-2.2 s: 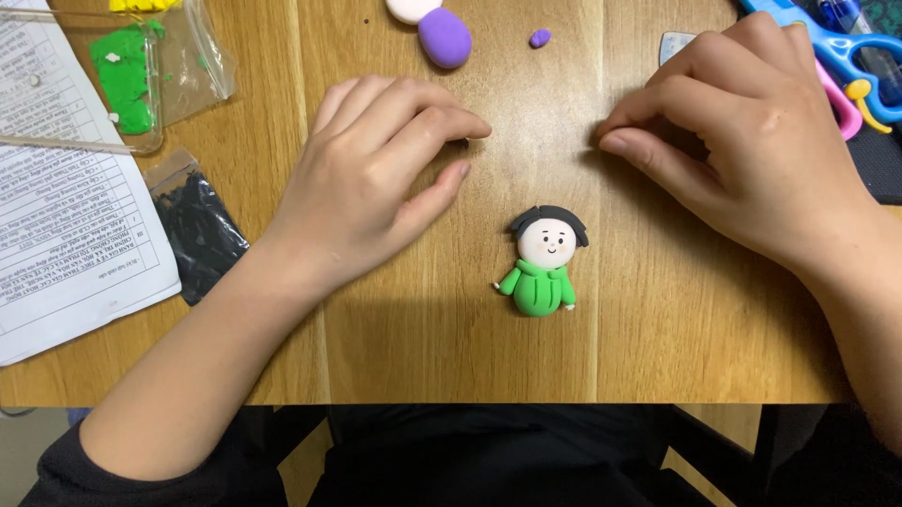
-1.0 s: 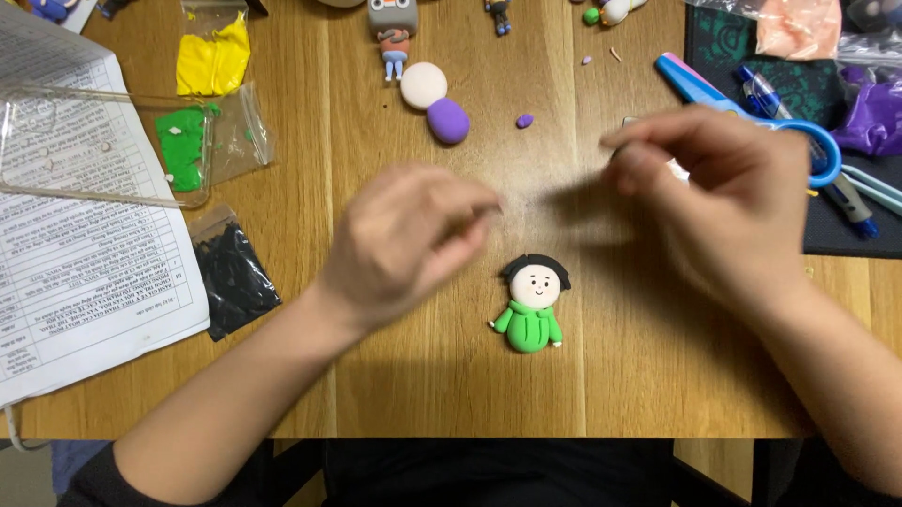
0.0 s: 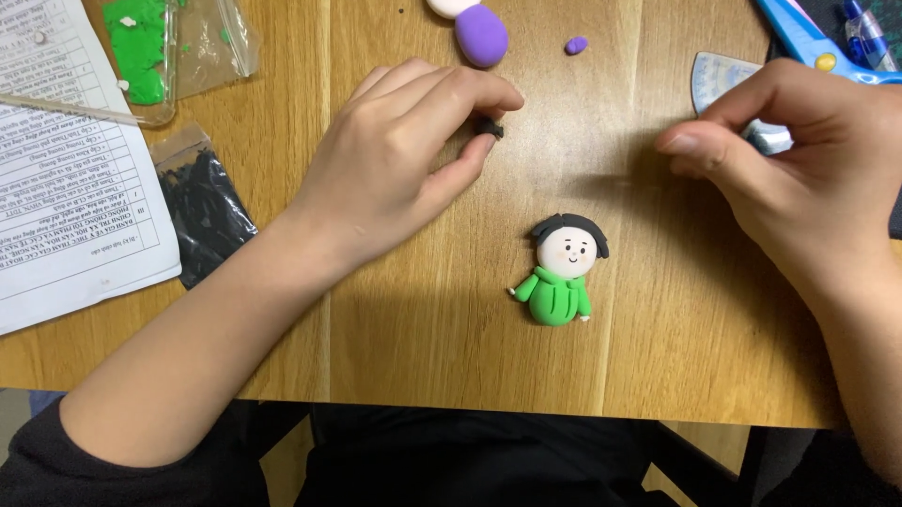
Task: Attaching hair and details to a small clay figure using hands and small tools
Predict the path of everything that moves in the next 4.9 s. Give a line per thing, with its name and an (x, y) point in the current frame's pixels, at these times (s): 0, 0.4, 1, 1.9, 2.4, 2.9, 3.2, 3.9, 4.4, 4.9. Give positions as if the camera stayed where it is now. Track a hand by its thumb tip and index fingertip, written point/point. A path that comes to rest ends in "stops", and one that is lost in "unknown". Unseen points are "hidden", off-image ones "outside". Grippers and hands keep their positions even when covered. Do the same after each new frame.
clay figure with green hoodie: (562, 273) (562, 273) (562, 273) (562, 273) (562, 273) (562, 273) (562, 273) (512, 156) (539, 165) (551, 174)
black clay hair piece: (697, 107) (691, 107) (669, 130) (637, 152) stops
tiny white clay hand: (512, 292) (512, 292) (512, 292) (515, 311) (514, 315) (514, 315) (514, 315) (514, 315) (537, 294) (563, 269)
left hand: (481, 134)/(503, 109) (487, 141)/(505, 115) (480, 233)/(483, 218) (511, 315)/(500, 312) (498, 308)/(499, 291) (577, 302)/(590, 221) (572, 323)/(586, 247) (508, 182)/(489, 135) (526, 198)/(543, 101) (539, 220)/(546, 116)
right hand: (668, 112)/(695, 151) (661, 103)/(701, 98) (618, 137)/(668, 127) (603, 146)/(638, 149) (611, 153)/(649, 131) (763, 321)/(772, 284) (716, 382)/(721, 372) (518, 320)/(528, 302) (577, 298)/(585, 295) (594, 255)/(604, 230)

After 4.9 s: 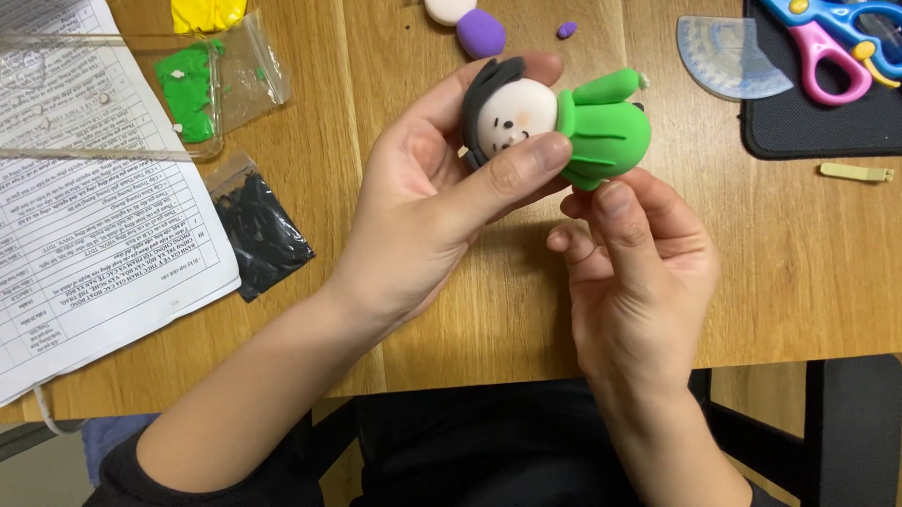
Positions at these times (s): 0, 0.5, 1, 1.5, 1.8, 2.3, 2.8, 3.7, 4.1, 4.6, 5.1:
clay figure with green hoodie: (560, 127) (558, 127) (565, 142) (559, 140) (555, 136) (529, 188) (510, 206) (498, 197) (514, 206) stops
clear plastic protractor piece: (727, 58) (727, 58) (727, 58) (727, 58) (727, 58) (727, 58) (722, 54) (721, 102) (729, 83) (644, 117) (638, 98)
tiny white clay hand: (585, 216) (608, 183) hidden hidden hidden (504, 245) (487, 241) (462, 234) (481, 254) stops
left hand: (556, 152)/(547, 71) (557, 155)/(542, 73) (569, 173)/(547, 87) (565, 165)/(544, 75) (563, 163)/(542, 72) (534, 206)/(533, 112) (527, 209)/(521, 169) (482, 254)/(503, 129) (506, 286)/(505, 154) (514, 256)/(510, 88) (518, 197)/(483, 42)
right hand: (610, 197)/(615, 175) (599, 213)/(630, 173) (592, 205)/(604, 193) (586, 204)/(584, 209) (578, 211)/(589, 199) (737, 151)/(760, 97) (731, 89)/(743, 13) (711, 124)/(705, 37) (717, 119)/(700, 52) (624, 160)/(611, 84) (622, 141)/(607, 67)

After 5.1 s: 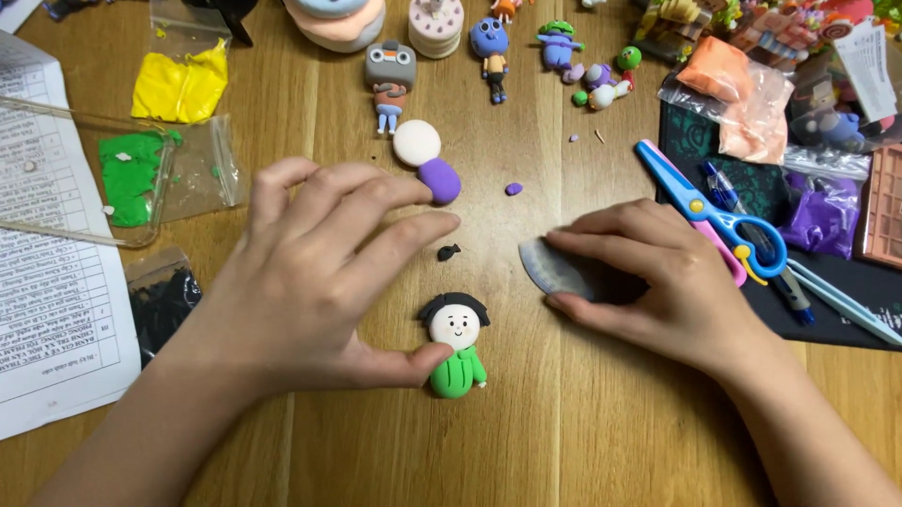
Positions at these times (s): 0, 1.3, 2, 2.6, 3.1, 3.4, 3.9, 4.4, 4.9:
clear plastic protractor piece: (571, 270) (673, 270) (771, 282) (689, 307) (600, 261) (594, 260) (608, 273) (596, 286) (669, 226)
left hand: (454, 362)/(440, 217) (440, 353)/(439, 229) (596, 299)/(578, 290) (542, 312)/(554, 248) (457, 243)/(450, 215) (456, 245)/(445, 222) (454, 243)/(442, 217) (450, 236)/(443, 220) (438, 228)/(438, 221)
right hand: (555, 302)/(547, 239) (653, 315)/(661, 211) (688, 280)/(714, 212) (625, 318)/(615, 267) (583, 298)/(573, 245) (583, 304)/(565, 255) (586, 316)/(571, 257) (596, 331)/(581, 298) (660, 254)/(667, 202)

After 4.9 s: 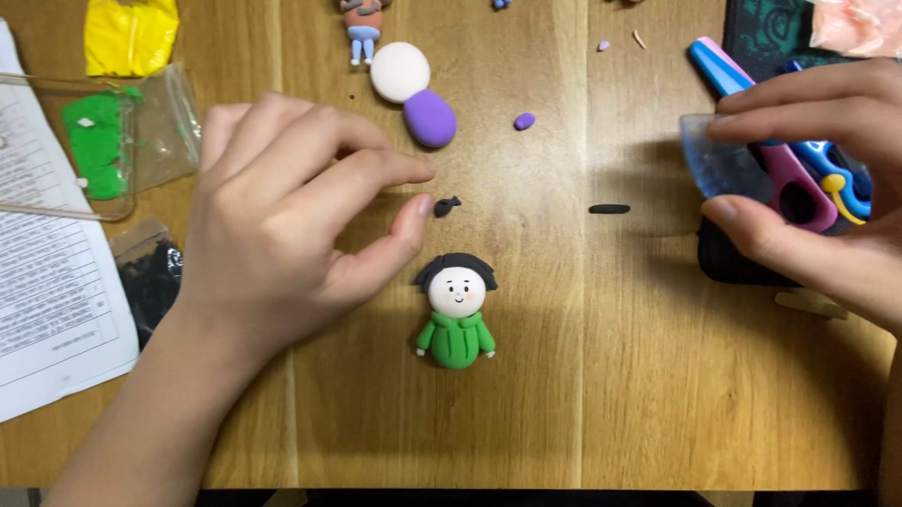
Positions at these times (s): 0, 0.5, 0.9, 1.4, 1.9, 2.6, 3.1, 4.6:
clear plastic protractor piece: (724, 165) (612, 221) (618, 244) (617, 213) (641, 236) (616, 244) (615, 214) (618, 260)
right hand: (715, 198)/(728, 127) (612, 261)/(586, 204) (614, 285)/(615, 224) (616, 253)/(605, 201) (634, 282)/(629, 227) (620, 286)/(597, 240) (621, 250)/(618, 173) (627, 291)/(596, 232)

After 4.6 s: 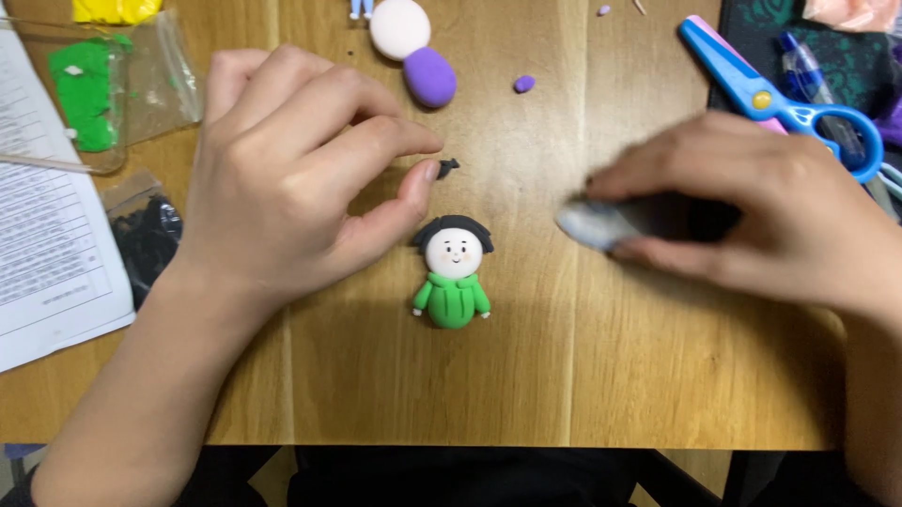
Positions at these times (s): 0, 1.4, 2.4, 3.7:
clear plastic protractor piece: (613, 223) (616, 220) (606, 191) (693, 95)
left hand: (428, 147)/(420, 145) (418, 138)/(413, 137) (418, 141)/(414, 137) (398, 215)/(437, 178)
right hand: (621, 253)/(593, 194) (631, 260)/(619, 173) (616, 222)/(603, 155) (669, 140)/(662, 127)

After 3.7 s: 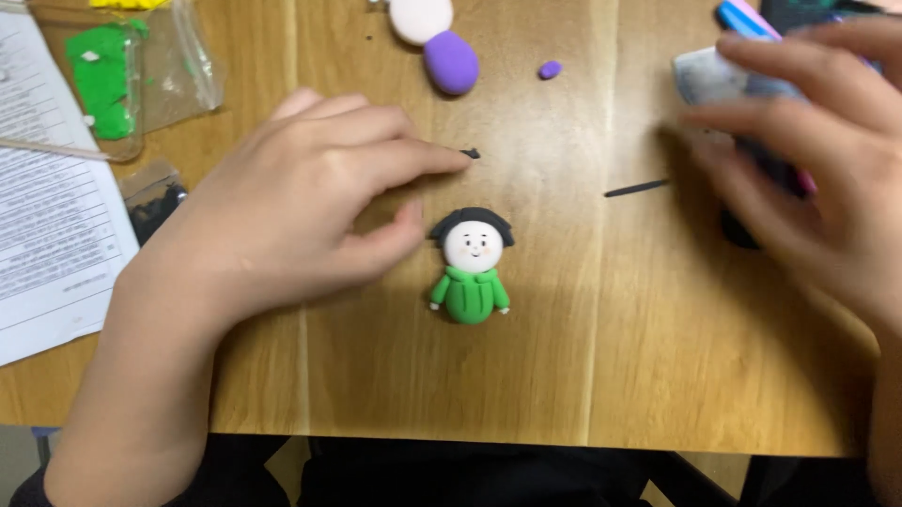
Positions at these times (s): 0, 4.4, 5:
clear plastic protractor piece: (730, 82) (668, 95) (668, 95)
black clay hair piece: (636, 187) (491, 209) (491, 214)
left hand: (415, 208)/(455, 169) (422, 211)/(456, 211) (424, 206)/(460, 204)

